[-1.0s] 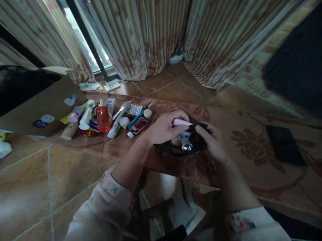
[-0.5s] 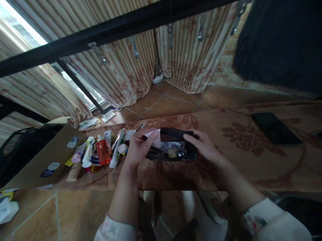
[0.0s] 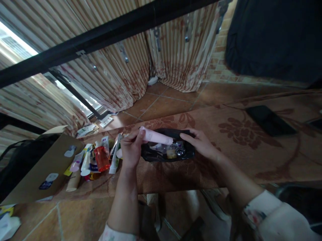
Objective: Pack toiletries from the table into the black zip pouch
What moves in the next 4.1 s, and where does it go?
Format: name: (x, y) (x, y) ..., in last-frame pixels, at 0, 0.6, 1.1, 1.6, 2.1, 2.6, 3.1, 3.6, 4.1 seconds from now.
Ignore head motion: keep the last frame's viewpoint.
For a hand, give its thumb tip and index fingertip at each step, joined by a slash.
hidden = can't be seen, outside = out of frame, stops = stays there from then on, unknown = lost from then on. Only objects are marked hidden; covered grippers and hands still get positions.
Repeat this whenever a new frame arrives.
black zip pouch: (169, 147) (170, 145) (167, 145) (168, 143) (167, 142) (164, 144) (165, 144) (166, 143) (179, 140)
pale pink tube: (156, 137) (167, 145) (160, 146) stops
left hand: (146, 132)/(147, 134) (156, 141)/(159, 140) (138, 150)/(142, 136) unknown
right hand: (180, 135)/(178, 136) (181, 135)/(178, 135) (189, 134)/(183, 130) (187, 158)/(180, 143) (184, 145)/(181, 135) (188, 137)/(182, 125) (183, 147)/(180, 126) (182, 155)/(179, 140) (196, 128)/(199, 128)

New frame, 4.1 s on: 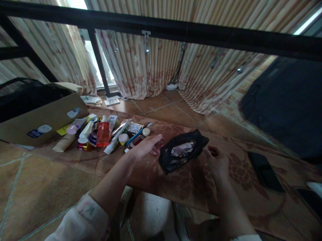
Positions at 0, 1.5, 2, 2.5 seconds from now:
black zip pouch: (183, 151) hidden (258, 154) (260, 154)

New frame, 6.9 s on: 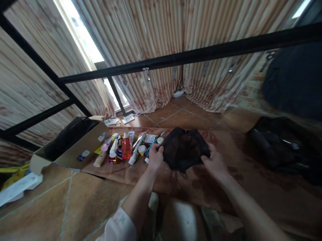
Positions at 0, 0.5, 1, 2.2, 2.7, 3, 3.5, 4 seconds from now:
black mesh pouch: (185, 149) (182, 147) (187, 149) (192, 148) stops
red pump bottle: (126, 147) (126, 147) (126, 147) (126, 147) (126, 145) (127, 149) (144, 147) (157, 151)
left hand: (163, 147)/(162, 150) (172, 149)/(171, 149) unknown
right hand: (202, 155)/(202, 144) (194, 152)/(194, 143) (194, 155)/(198, 153) (183, 166)/(184, 164) stops

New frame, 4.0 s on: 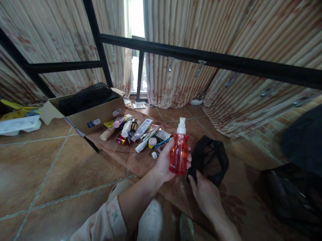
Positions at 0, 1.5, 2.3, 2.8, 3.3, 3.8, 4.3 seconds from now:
red pump bottle: (179, 152) (176, 149) (176, 155) (179, 160) (183, 164) (183, 163) (181, 161)
left hand: (172, 138)/(189, 150) (170, 138)/(182, 141) (170, 138)/(180, 145) (175, 146)/(180, 152) (183, 153)/(184, 158) (185, 154)/(185, 159) (187, 155)/(185, 158)
right hand: (191, 176)/(192, 175) (192, 176)/(193, 174) (187, 175)/(193, 176) (186, 175)/(193, 177) (185, 174)/(193, 176) (186, 174)/(193, 177) (184, 176)/(193, 177)

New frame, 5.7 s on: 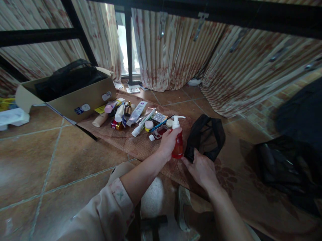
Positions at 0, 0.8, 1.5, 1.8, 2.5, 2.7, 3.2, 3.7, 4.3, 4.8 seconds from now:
red pump bottle: (177, 142) (179, 148) (181, 150) (180, 150) (178, 142) (176, 140) stops
left hand: (182, 129)/(181, 133) (192, 139)/(191, 138) (196, 146)/(199, 146) (193, 145)/(196, 146) (185, 133)/(185, 135) (182, 130)/(182, 132) stops

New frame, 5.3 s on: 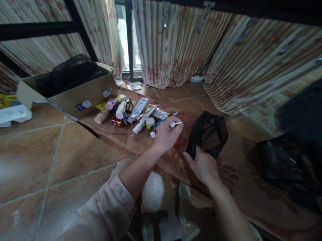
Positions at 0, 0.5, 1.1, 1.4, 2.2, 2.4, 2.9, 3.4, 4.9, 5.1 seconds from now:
left hand: (183, 125)/(181, 128) (179, 126)/(180, 125) (186, 136)/(184, 131) (185, 140)/(184, 129) (189, 136)/(181, 134) (185, 123)/(179, 130) (167, 119)/(177, 125) (168, 119)/(177, 124) (176, 126)/(180, 127) (177, 125)/(180, 127)

